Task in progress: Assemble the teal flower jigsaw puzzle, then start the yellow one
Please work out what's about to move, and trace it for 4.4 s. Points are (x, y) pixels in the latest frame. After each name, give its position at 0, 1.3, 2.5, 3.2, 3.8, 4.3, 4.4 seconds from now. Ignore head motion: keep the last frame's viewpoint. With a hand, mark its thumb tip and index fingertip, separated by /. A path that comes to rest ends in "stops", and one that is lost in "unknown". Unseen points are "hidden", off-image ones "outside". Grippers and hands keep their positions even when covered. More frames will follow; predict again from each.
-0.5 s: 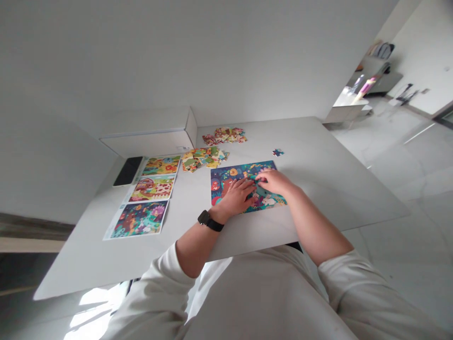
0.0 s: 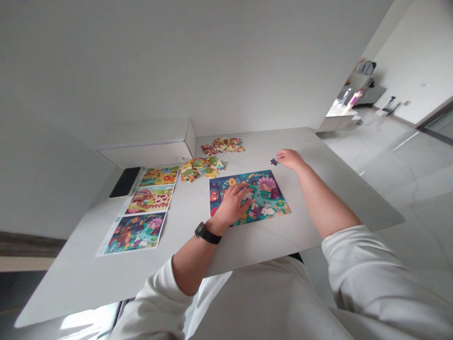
dark blue puzzle piece: (275, 161) (279, 164) (247, 182) (246, 186) stops
left hand: (250, 200)/(254, 191) (248, 200)/(252, 190) (241, 186)/(235, 183) (242, 188)/(237, 185) (238, 188)/(238, 183) (239, 191)/(240, 185) (239, 192)/(241, 186)
right hand: (277, 160)/(276, 158) (282, 169)/(283, 164) (247, 186)/(246, 180) (248, 189)/(245, 183) (251, 192)/(247, 190) stops

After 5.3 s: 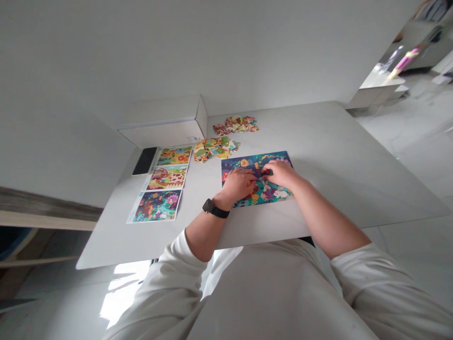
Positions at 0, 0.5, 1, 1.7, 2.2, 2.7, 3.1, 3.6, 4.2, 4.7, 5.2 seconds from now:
teal flower jigsaw puzzle: (257, 178) (257, 178) (257, 178) (258, 180) (260, 179) (294, 162) (297, 139) (295, 125) stops
pile of yellow puzzle pieces: (215, 148) (215, 148) (215, 148) (215, 148) (215, 148) (215, 148) (215, 148) (215, 148) (215, 148) (215, 148) (204, 152)
left hand: (253, 184)/(258, 183) (258, 184)/(258, 185) (259, 187)/(259, 182) (235, 194)/(238, 179) (236, 204)/(239, 189) (273, 185)/(273, 172) (280, 159)/(279, 150) (282, 142)/(279, 137) (277, 136)/(276, 125) (199, 154)/(198, 144) (200, 164)/(199, 146)
right hand: (263, 177)/(261, 175) (263, 178)/(260, 175) (265, 174)/(261, 172) (281, 188)/(276, 181) (281, 199)/(276, 188) (315, 181)/(310, 173) (318, 155)/(311, 152) (315, 138)/(310, 136) (310, 136)/(307, 129) (251, 152)/(245, 148) (211, 162)/(208, 142)

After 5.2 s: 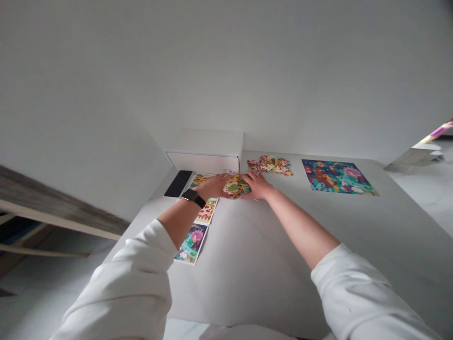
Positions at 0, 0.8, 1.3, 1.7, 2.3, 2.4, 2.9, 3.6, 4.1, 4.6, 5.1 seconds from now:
pile of yellow puzzle pieces: (236, 186) (259, 192) (274, 192) (273, 195) (279, 193) (277, 193) (274, 192) (283, 193) stops
left hand: (229, 197)/(233, 179) (250, 202)/(253, 184) (266, 207)/(267, 182) (264, 208)/(269, 185) (263, 200)/(270, 187) (265, 202)/(266, 183) (265, 199)/(266, 186) (279, 224)/(281, 223) (267, 217)/(267, 203) stops
right hand: (240, 197)/(241, 175) (266, 203)/(261, 188) (281, 201)/(277, 186) (276, 205)/(273, 186) (285, 204)/(277, 194) (286, 203)/(279, 190) (282, 204)/(281, 190) (285, 230)/(281, 225) (290, 221)/(292, 206) (285, 215)/(287, 200) (290, 217)/(289, 208)

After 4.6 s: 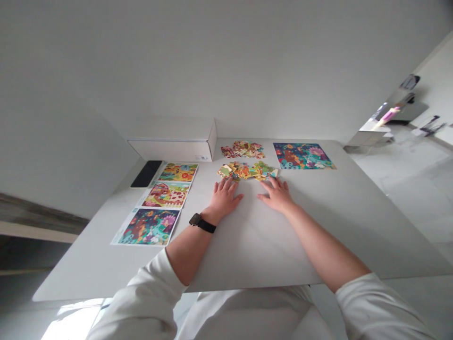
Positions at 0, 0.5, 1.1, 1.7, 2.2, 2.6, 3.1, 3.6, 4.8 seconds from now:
green and cream puzzle piece: hidden hidden (224, 171) (227, 173) (251, 193) (257, 191) (255, 192) (229, 191) (230, 189)
left hand: (241, 195)/(238, 183) (242, 196)/(241, 184) (220, 173)/(216, 169) (224, 176)/(221, 173) (253, 199)/(245, 197) (254, 198)/(248, 200) (253, 196)/(248, 201) (221, 195)/(218, 198) (242, 199)/(246, 199)
right hand: (258, 195)/(260, 182) (261, 195)/(261, 188) (264, 192)/(263, 188) (266, 193)/(263, 187) (254, 197)/(256, 200) (258, 193)/(264, 200) (258, 193)/(262, 200) (258, 195)/(256, 194) (256, 200)/(252, 201)

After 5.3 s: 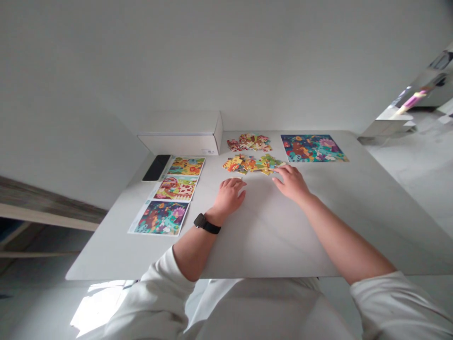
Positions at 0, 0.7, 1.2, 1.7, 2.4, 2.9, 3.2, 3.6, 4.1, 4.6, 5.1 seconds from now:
orange and green puzzle piece: hidden hidden hidden hidden hidden (265, 172) (265, 172) (257, 175) (258, 180) (268, 189) (277, 185)
left hand: (243, 191)/(247, 186) (235, 183)/(234, 168) (248, 178)/(249, 169) (244, 176)/(241, 167) (248, 179)/(250, 170) (248, 179)/(250, 175) (247, 178)/(249, 169) (250, 181)/(253, 170) (256, 188)/(259, 185) (263, 196)/(274, 191) (271, 196)/(275, 193)
right hand: (274, 178)/(273, 170) (264, 175)/(266, 166) (268, 175)/(272, 166) (267, 175)/(270, 168) (268, 175)/(268, 166) (270, 175)/(268, 169) (269, 176)/(267, 168) (264, 176)/(258, 170) (280, 171)/(281, 164) (281, 169)/(281, 163) (285, 167)/(284, 163)

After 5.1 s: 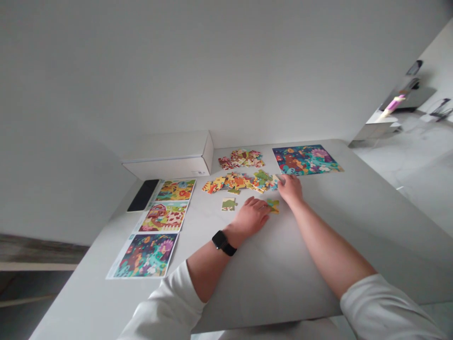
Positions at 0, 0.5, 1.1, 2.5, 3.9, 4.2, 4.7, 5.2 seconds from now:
cream puzzle piece with teal patch: (277, 179) (279, 176) (256, 186) (241, 204) stops
left hand: (268, 216)/(272, 213) (276, 223)/(276, 205) (227, 207)/(231, 200) (227, 212)/(231, 206) (231, 215)/(237, 211) (232, 214)/(237, 211) (233, 209)/(239, 201) (238, 196)/(240, 187)
right hand: (280, 181)/(279, 177) (281, 180)/(283, 178) (258, 185)/(257, 180) (242, 208)/(237, 207) (277, 179)/(273, 173) (258, 189)/(253, 182) (260, 188)/(257, 182) (257, 190)/(255, 184)

